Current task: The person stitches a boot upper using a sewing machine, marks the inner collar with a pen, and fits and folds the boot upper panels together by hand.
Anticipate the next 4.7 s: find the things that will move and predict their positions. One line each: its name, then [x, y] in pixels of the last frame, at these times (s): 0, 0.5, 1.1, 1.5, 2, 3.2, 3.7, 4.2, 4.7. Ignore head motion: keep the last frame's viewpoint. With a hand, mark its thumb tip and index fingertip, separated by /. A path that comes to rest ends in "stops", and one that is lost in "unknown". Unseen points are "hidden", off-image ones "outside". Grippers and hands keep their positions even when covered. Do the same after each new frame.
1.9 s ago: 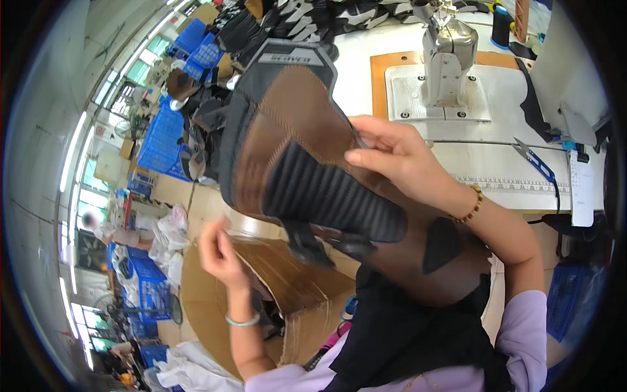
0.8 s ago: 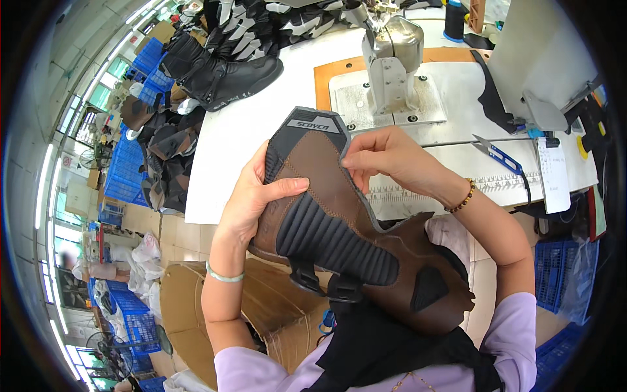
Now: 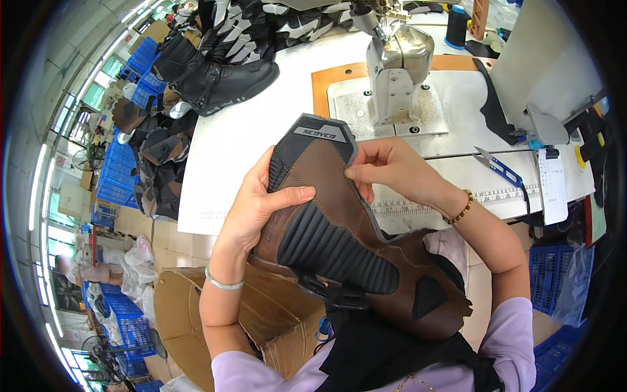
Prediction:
right hand: [350, 173]/[358, 184] [348, 168]/[356, 179] [358, 168]/[352, 182] [352, 173]/[353, 183] [349, 174]/[354, 181] [353, 175]/[345, 179] [354, 182]/[348, 180] [356, 211]/[355, 207] [353, 211]/[349, 205]

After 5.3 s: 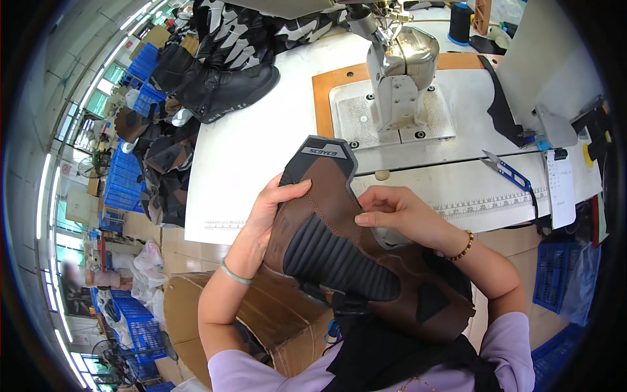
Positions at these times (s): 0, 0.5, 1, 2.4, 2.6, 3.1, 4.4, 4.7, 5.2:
brown and black boot upper: [345, 245] [342, 241] [339, 236] [339, 234] [339, 235] [339, 237] [322, 243] [319, 256] [331, 266]
blue thread snips: [507, 171] [496, 165] [373, 181] [360, 186] [367, 190] [435, 163] [445, 175] stops
left hand: [306, 188]/[317, 166] [313, 182]/[320, 159] [312, 181]/[318, 157] [313, 181]/[317, 154] [313, 182]/[317, 154] [313, 182]/[320, 160] [268, 231]/[264, 216] [258, 225]/[264, 215] [262, 263]/[268, 252]
right hand: [358, 219]/[355, 211] [503, 174]/[505, 163] [371, 194]/[375, 196] [370, 198]/[362, 184] [376, 200]/[365, 182] [431, 164]/[432, 138] [342, 185]/[356, 192] [330, 192]/[322, 182] [365, 169]/[352, 167]

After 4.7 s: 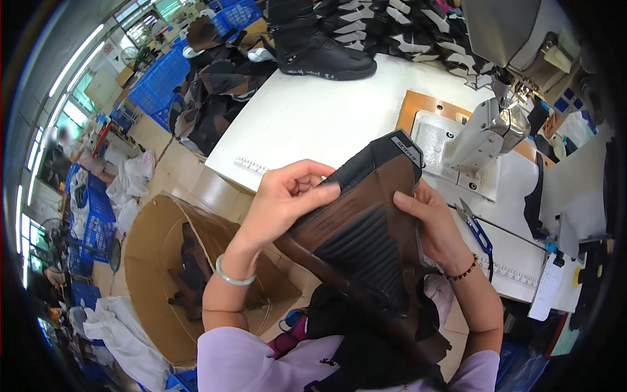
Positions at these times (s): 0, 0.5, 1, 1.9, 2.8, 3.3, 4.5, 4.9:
brown and black boot upper: [364, 240] [369, 244] [371, 243] [277, 104] [354, 98] [105, 196] [162, 249] hidden
brown and black boot upper: hidden hidden hidden hidden hidden hidden [203, 117] [151, 96]
left hand: [331, 184]/[335, 178] [313, 221]/[319, 214] [329, 223]/[334, 218] outside/[246, 5] outside [48, 218]/[59, 228] [174, 113]/[177, 119] [85, 88]/[85, 90]
right hand: [402, 190]/[394, 179] [431, 188]/[419, 180] [432, 191]/[416, 184] outside/[319, 0] outside [296, 71]/[283, 62] [329, 169]/[322, 162] [323, 161]/[315, 140]

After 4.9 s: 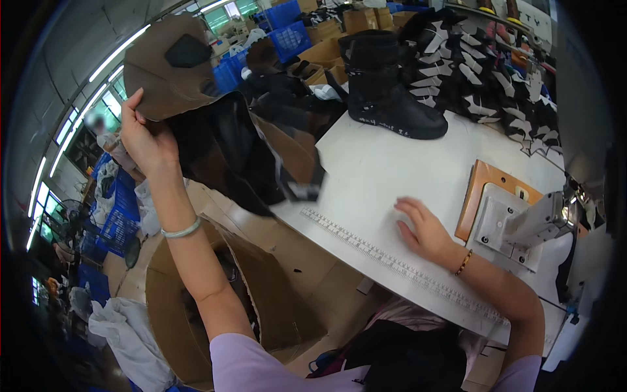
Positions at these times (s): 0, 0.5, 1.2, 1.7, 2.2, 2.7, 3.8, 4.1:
brown and black boot upper: [220, 127] [403, 194] [444, 140] [444, 159] [426, 170] [400, 152] [417, 162] [424, 163]
left hand: [135, 97]/[136, 100] [345, 102]/[342, 111] [404, 231]/[458, 200] [438, 178]/[408, 113] [409, 123]/[390, 130] [341, 61]/[337, 69] [372, 100]/[391, 95] [393, 114]/[397, 102]
right hand: [399, 227]/[396, 207] [438, 235]/[428, 231] [492, 136]/[478, 152] [473, 122]/[471, 90] [418, 217]/[438, 172] [412, 240]/[424, 216] [460, 168]/[471, 148] [426, 130]/[423, 91]

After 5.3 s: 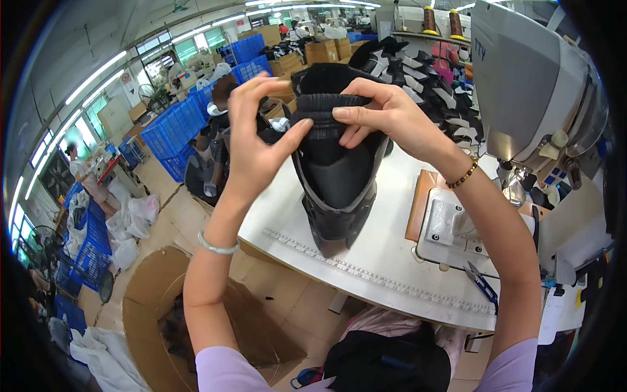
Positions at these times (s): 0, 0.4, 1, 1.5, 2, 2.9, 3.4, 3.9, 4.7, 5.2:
brown and black boot upper: [338, 165] [338, 161] [360, 171] [377, 177] [386, 178] [381, 149] [384, 161] [408, 158] [400, 176] [379, 162]
silver marking pen: hidden hidden hidden hidden hidden hidden hidden [517, 302] [450, 156] [499, 149]
left hand: [304, 125]/[289, 95] [319, 197]/[301, 198] [349, 195]/[333, 172] [340, 191]/[330, 170] [360, 157]/[336, 130] [319, 147]/[308, 137] [327, 155]/[314, 143] [363, 164]/[346, 145] [355, 169]/[342, 153] [346, 145]/[331, 135]
right hand: [338, 110]/[338, 111] [356, 99]/[355, 102] [386, 129]/[349, 94] [374, 143]/[356, 115] [374, 155]/[360, 122] [400, 262]/[403, 240] [538, 291]/[541, 278] [519, 304]/[534, 286] [383, 144]/[390, 125] [406, 118]/[386, 95]

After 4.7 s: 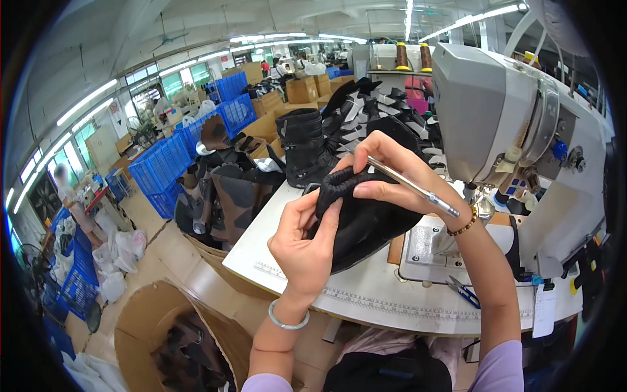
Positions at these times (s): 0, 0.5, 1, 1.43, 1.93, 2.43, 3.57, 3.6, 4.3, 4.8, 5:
brown and black boot upper: [372, 206] [355, 196] [352, 188] [350, 187] [348, 188] [347, 189] [363, 186] [362, 189] [320, 199] [341, 236] [348, 239]
silver marking pen: [411, 186] [444, 176] [404, 207] [398, 208] [396, 209] [394, 211] [448, 326] [453, 344] [539, 283] [528, 278] [523, 275]
left hand: [336, 203]/[324, 191] [328, 185]/[315, 177] [338, 184]/[324, 172] [340, 185]/[324, 172] [339, 186]/[323, 171] [339, 184]/[323, 171] [333, 186]/[312, 171] [332, 188]/[308, 171] [265, 206]/[261, 192] [368, 272]/[374, 239] [359, 267]/[358, 243]
right hand: [356, 182]/[362, 166] [372, 162]/[356, 145] [351, 194]/[357, 184] [345, 193]/[349, 182] [344, 192]/[348, 183] [343, 193]/[346, 183] [366, 274]/[367, 272] [372, 299]/[370, 298] [524, 286]/[525, 282] [522, 294]/[525, 282] [470, 315]/[469, 303]

